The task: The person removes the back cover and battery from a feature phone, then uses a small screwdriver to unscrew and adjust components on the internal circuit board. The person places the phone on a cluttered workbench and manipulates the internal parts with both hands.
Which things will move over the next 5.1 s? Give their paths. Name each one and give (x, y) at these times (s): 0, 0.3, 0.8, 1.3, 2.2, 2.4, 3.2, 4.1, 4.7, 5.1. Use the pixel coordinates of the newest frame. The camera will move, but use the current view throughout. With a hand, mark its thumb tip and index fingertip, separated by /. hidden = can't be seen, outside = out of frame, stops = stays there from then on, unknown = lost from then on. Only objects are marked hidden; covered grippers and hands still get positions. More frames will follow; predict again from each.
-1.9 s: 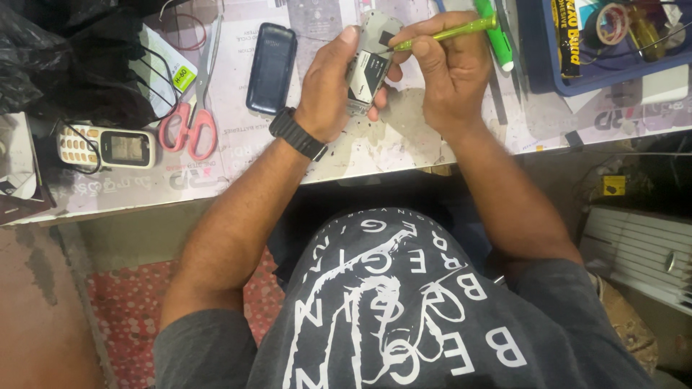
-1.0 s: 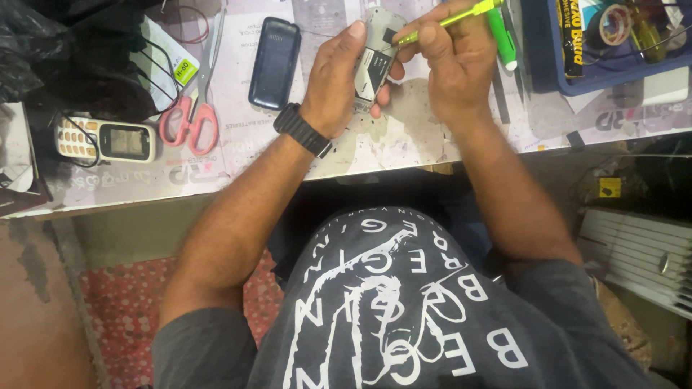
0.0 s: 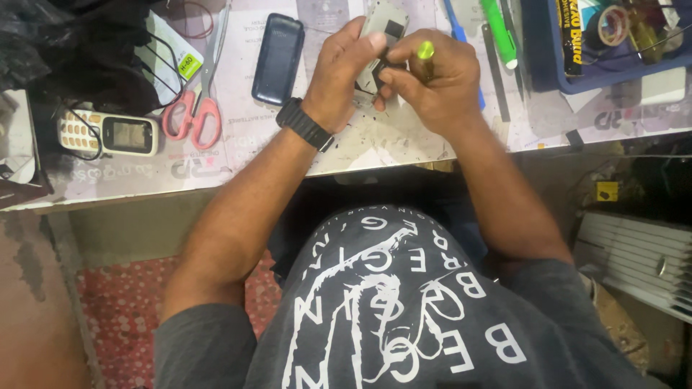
grey feature phone body: (377, 46) (281, 25) (168, 76) (283, 71) (384, 32) (390, 35) (402, 55) (407, 63) (389, 72) (391, 83)
small yellow-green screwdriver: (424, 61) (450, 9) (295, 43) (361, 44) (495, 47) (486, 49) (507, 49) (508, 52) (490, 57) (475, 59)
black and white phone battery: (373, 73) (376, 42) (270, 71) (267, 71) (261, 71) stops
left hand: (375, 35)/(392, 38) (237, 14)/outside (193, 75)/(176, 51) (227, 50)/(295, 46) outside/(406, 9) outside/(414, 13) outside/(427, 37) (387, 17)/(424, 68) (390, 76)/(378, 57) (388, 102)/(383, 61)
right hand: (391, 70)/(397, 58) (399, 23)/(408, 17) (292, 77)/(298, 51) outside/(353, 14) (480, 65)/(501, 44) (472, 50)/(482, 43) (514, 45)/(519, 33) (517, 50)/(516, 39) (489, 57)/(512, 36) (466, 62)/(517, 30)

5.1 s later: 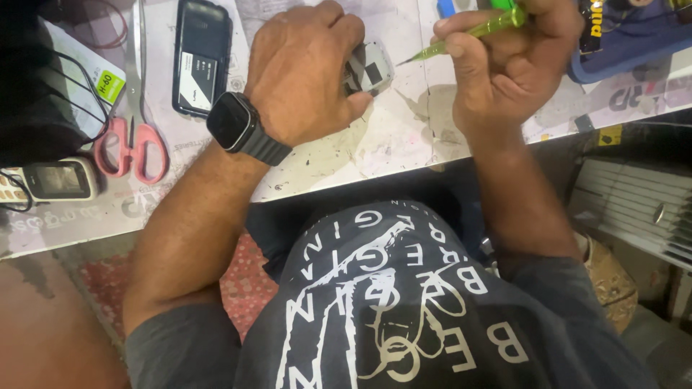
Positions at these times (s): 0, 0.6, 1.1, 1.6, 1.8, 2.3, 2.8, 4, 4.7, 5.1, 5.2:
grey feature phone body: (363, 69) (366, 73) (368, 71) (371, 71) (376, 68) (402, 84) (416, 88) (385, 91) stops
small yellow-green screwdriver: (465, 38) (445, 54) (408, 73) (406, 76) (481, 45) (570, 43) (569, 42) (437, 42) (411, 65) (410, 57) (411, 65)
left hand: (363, 92)/(351, 43) (364, 96)/(352, 47) (366, 95)/(349, 49) (367, 97)/(349, 48) (378, 92)/(354, 48) (398, 107)/(404, 43) (398, 107)/(409, 55) (379, 117)/(366, 76) (386, 119)/(369, 83) stops
right hand: (454, 41)/outside (432, 56)/(486, 30) (406, 82)/(435, 64) (414, 87)/(440, 64) (491, 34)/outside (609, 45)/outside (619, 29)/outside (445, 39)/(494, 9) (409, 64)/(428, 38) (415, 55)/(424, 30) (403, 65)/(418, 37)

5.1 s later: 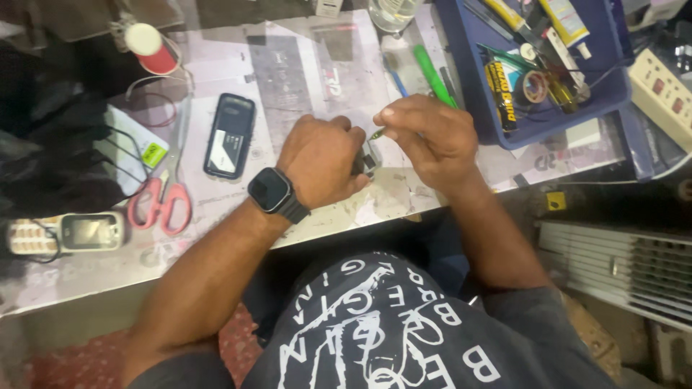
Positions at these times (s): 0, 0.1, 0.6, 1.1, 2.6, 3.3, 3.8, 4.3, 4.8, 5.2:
small yellow-green screwdriver: (379, 133) (380, 137) (374, 136) (377, 135) (377, 132) (365, 123) (371, 121) (370, 116) (373, 118) (371, 123)
left hand: (367, 179)/(353, 150) (364, 181)/(352, 150) (364, 181)/(352, 148) (364, 179)/(351, 148) (362, 177)/(351, 147) (362, 167)/(347, 144) (360, 170)/(343, 136) (361, 172)/(340, 139) stops
right hand: (383, 132)/(387, 116) (375, 138)/(383, 121) (375, 134)/(382, 114) (381, 128)/(386, 113) (378, 122)/(385, 110) (363, 116)/(368, 99) (376, 117)/(385, 96) (380, 111)/(382, 95) (377, 118)/(379, 97) (375, 117)/(378, 100)

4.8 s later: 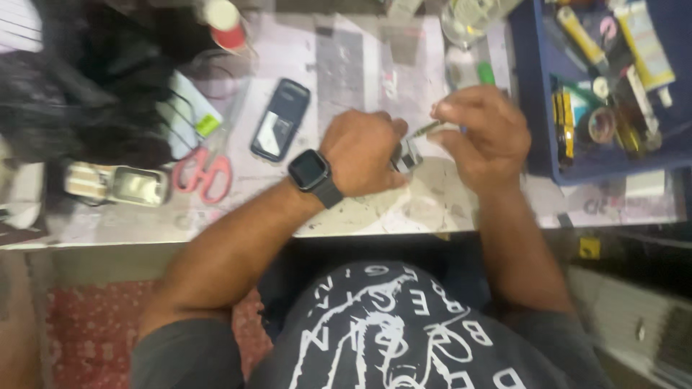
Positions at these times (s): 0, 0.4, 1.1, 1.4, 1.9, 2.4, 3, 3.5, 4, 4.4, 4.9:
grey feature phone body: (403, 159) (403, 160) (404, 162) (405, 161) (403, 159) (391, 172) (377, 166) (377, 166) (384, 174) (389, 173) (383, 178)
small yellow-green screwdriver: (430, 126) (428, 132) (430, 131) (432, 125) (441, 121) (449, 120) (468, 100) (454, 106) (436, 151) (435, 155) (417, 159)
left hand: (404, 177)/(391, 145) (403, 181)/(390, 146) (403, 182)/(391, 144) (404, 181)/(391, 143) (404, 183)/(390, 142) (405, 145)/(396, 133) (286, 87)/(291, 89) (341, 175)/(333, 128) (368, 199)/(357, 148) (369, 204)/(362, 153) (369, 206)/(358, 152)
right hand: (434, 127)/(442, 107) (433, 126)/(442, 109) (431, 131)/(443, 110) (431, 125)/(443, 103) (449, 118)/(467, 94) (459, 118)/(489, 90) (479, 100)/(514, 74) (470, 102)/(500, 78) (448, 144)/(481, 130) (447, 153)/(483, 137) (420, 163)/(453, 145)

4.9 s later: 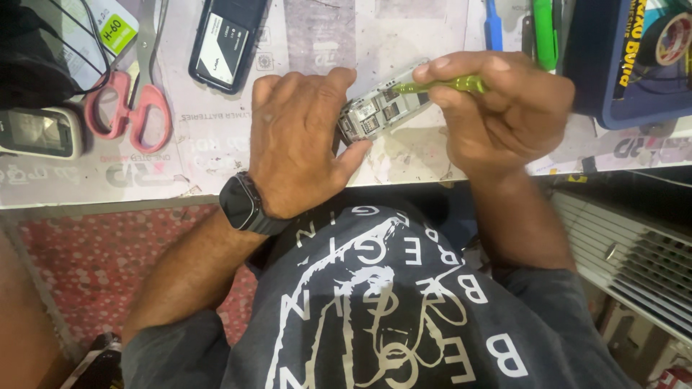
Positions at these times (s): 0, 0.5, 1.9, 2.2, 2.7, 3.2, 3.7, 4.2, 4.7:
grey feature phone body: (384, 107) (378, 109) (390, 99) (416, 130) (422, 156) (425, 156) (433, 158) (435, 147) (438, 139)
small yellow-green screwdriver: (438, 85) (404, 89) hidden (500, 112) (509, 147) (515, 151) (531, 167) (525, 154) (525, 145)
left hand: (365, 144)/(352, 71) (369, 141)/(352, 72) (366, 141)/(343, 85) (368, 163)/(348, 105) (379, 183)/(368, 126) (386, 180)/(372, 128) (381, 180)/(374, 124) (387, 173)/(381, 119) (381, 171)/(382, 97)
right hand: (439, 90)/(497, 65) (407, 92)/(434, 76) (434, 110)/(455, 38) (444, 155)/(465, 79) (452, 190)/(478, 121) (454, 186)/(485, 126) (467, 187)/(498, 136) (464, 171)/(500, 126) (465, 158)/(505, 117)

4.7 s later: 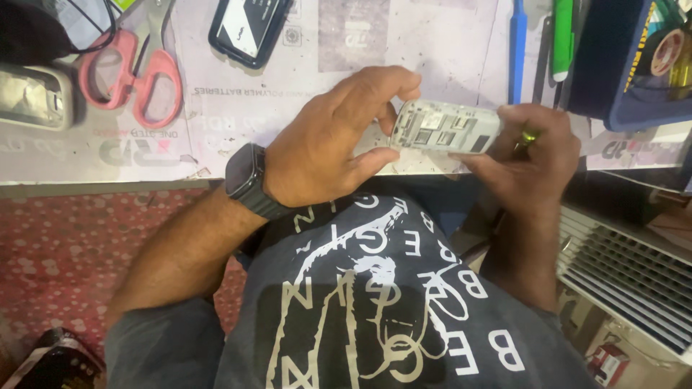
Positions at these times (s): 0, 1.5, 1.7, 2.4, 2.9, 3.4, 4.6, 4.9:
grey feature phone body: (446, 129) (424, 107) (423, 108) (420, 107) (414, 106) (405, 103) (391, 99) (394, 96)
small yellow-green screwdriver: (526, 138) (474, 102) (461, 85) (452, 83) (431, 94) (401, 87) hidden hidden
left hand: (391, 159)/(407, 82) (391, 135)/(378, 78) (394, 132)/(380, 87) (396, 135)/(380, 88) (394, 131)/(378, 89) (393, 130)/(380, 92) (387, 122)/(378, 79) (385, 122)/(369, 90)
right hand: (466, 149)/(509, 111) (461, 108)/(505, 69) (448, 87)/(522, 59) (439, 85)/(508, 61) (409, 115)/(446, 77) (418, 79)/(418, 72) (398, 88)/(399, 68) (398, 88)/(409, 64)

